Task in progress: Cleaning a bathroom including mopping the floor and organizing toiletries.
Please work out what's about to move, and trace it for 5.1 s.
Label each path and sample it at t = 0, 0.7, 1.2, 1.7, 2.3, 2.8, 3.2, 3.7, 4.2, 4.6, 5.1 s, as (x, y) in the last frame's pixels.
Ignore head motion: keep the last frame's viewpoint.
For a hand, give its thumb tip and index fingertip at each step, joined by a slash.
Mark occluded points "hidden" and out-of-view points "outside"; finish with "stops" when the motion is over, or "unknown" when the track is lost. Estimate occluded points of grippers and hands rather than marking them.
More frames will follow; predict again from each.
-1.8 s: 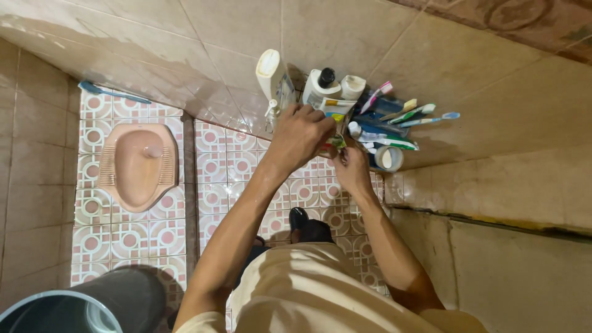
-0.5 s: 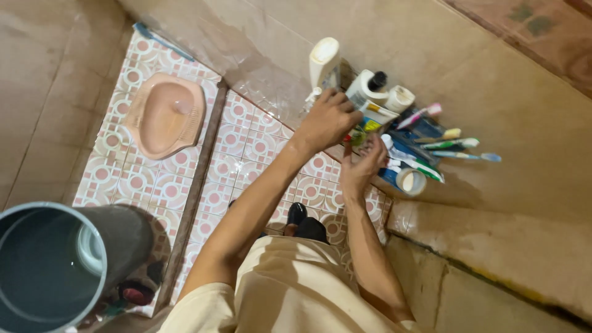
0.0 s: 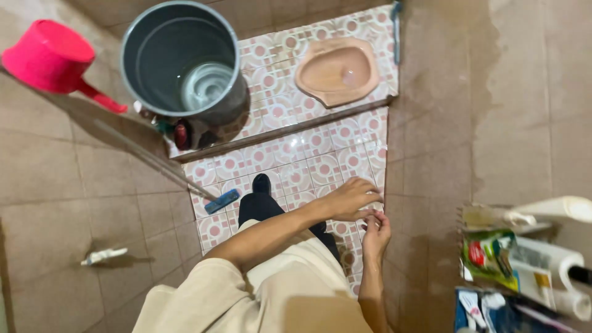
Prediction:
large gray plastic bucket: (183, 63) (183, 63) (183, 63) (178, 60) (192, 80) (221, 161) (224, 230) (222, 259) (204, 239) (209, 240) (209, 240)
white tap handle: (93, 258) (93, 258) (93, 258) (93, 258) (93, 258) (93, 258) (93, 258) (89, 257) (84, 257) (81, 256) (93, 248)
left hand: (369, 215)/(380, 202) (186, 154)/(189, 152) (185, 124)/(188, 131) (184, 112)/(181, 115) (190, 132)/(188, 137) (251, 216)/(249, 221) (269, 267)/(267, 273) (281, 268)/(282, 273) (265, 231)/(269, 232) (279, 246)/(281, 243) (292, 283)/(295, 283)
right hand: (373, 214)/(378, 212) (248, 129)/(247, 133) (231, 62)/(238, 61) (224, 29)/(219, 29) (247, 49)/(244, 48) (258, 113)/(254, 112) (243, 175)/(240, 175) (231, 201)/(228, 200) (112, 227)/(116, 224) (78, 262)/(73, 257) (231, 159)/(234, 153)

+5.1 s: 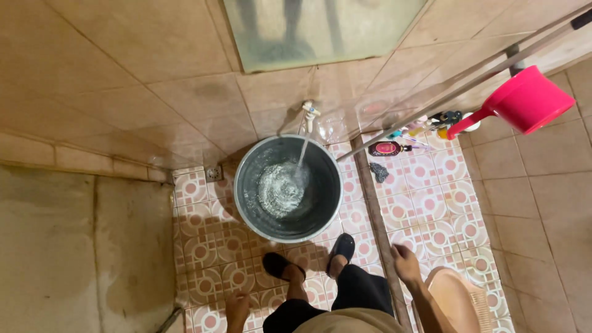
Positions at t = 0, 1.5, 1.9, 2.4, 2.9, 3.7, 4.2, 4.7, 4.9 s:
left hand: (253, 295)/(250, 293) (307, 131)/(301, 132) (302, 143)/(306, 141) (240, 227)/(243, 226) unknown
right hand: (391, 243)/(393, 241) (299, 139)/(295, 139) (323, 116)/(322, 112) (314, 111)/(322, 112) (427, 285)/(428, 286) (479, 275)/(471, 279) outside outside outside

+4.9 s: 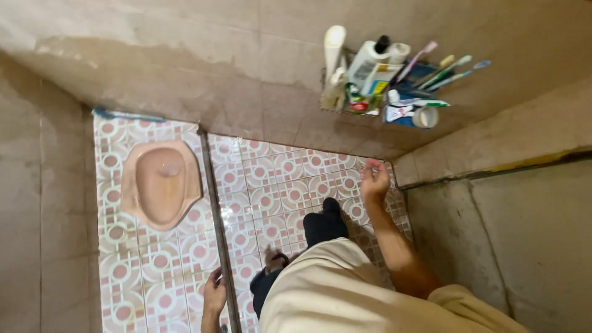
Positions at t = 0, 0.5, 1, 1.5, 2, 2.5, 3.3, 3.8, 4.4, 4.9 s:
green Wipol cleaner pouch: (362, 100) (362, 100) (362, 92) (373, 106) (198, 209) (106, 294) (68, 308) (80, 299) (178, 242) (313, 147)
left hand: (226, 273)/(222, 263) (401, 132)/(404, 121) (368, 89)/(369, 84) (380, 92)/(379, 82) (194, 250)/(176, 251) (105, 319)/(105, 314) (70, 328)/(78, 318) outside (156, 275)/(144, 273) (300, 146)/(294, 139)
right hand: (366, 164)/(367, 160) (477, 97)/(476, 95) (379, 93)/(380, 81) (359, 124)/(356, 104) (212, 232)/(206, 227) (117, 317)/(110, 314) (74, 330)/(66, 327) (94, 302)/(86, 303) (185, 239)/(175, 231) (320, 142)/(322, 135)

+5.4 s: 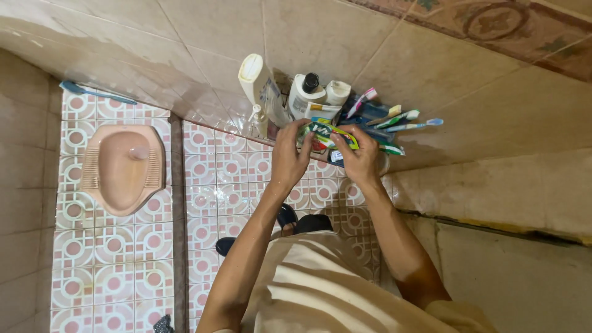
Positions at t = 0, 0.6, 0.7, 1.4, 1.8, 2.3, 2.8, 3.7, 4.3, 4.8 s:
green Wipol cleaner pouch: (328, 137) (312, 126) (311, 126) (307, 130) stops
left hand: (313, 136)/(308, 124) (304, 147)/(299, 137) (309, 151)/(302, 136) (209, 252)/(203, 250) (157, 311)/(157, 307) outside outside outside outside outside
right hand: (333, 137)/(337, 132) (321, 121)/(324, 116) (321, 122)/(325, 115) (245, 224)/(236, 212) (194, 311)/(177, 323) (173, 293)/(165, 301) (158, 277)/(157, 281) (108, 316)/(112, 320) outside outside

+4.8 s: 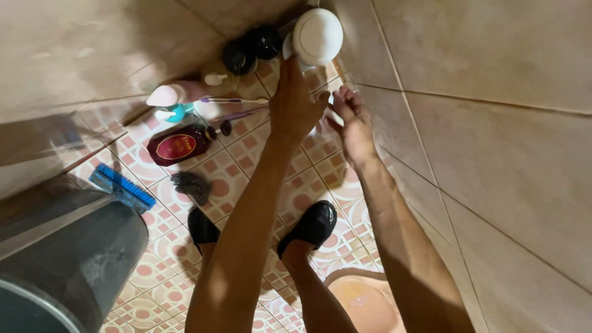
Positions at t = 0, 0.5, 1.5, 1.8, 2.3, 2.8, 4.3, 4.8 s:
jar with wide white lid: (316, 37) (320, 60) outside outside outside outside outside outside
left hand: (326, 96)/(295, 54) (322, 90)/(292, 43) outside outside outside outside outside outside
right hand: (339, 100)/(335, 92) (334, 80)/(331, 68) outside outside outside outside outside outside

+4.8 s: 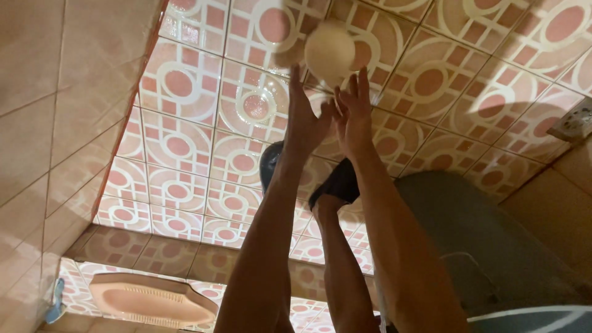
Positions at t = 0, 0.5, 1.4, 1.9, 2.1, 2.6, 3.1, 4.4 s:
left hand: (323, 114)/(298, 81) (325, 172)/(317, 140) outside outside outside outside outside outside
right hand: (343, 97)/(361, 76) (338, 155)/(337, 138) outside outside outside outside outside outside

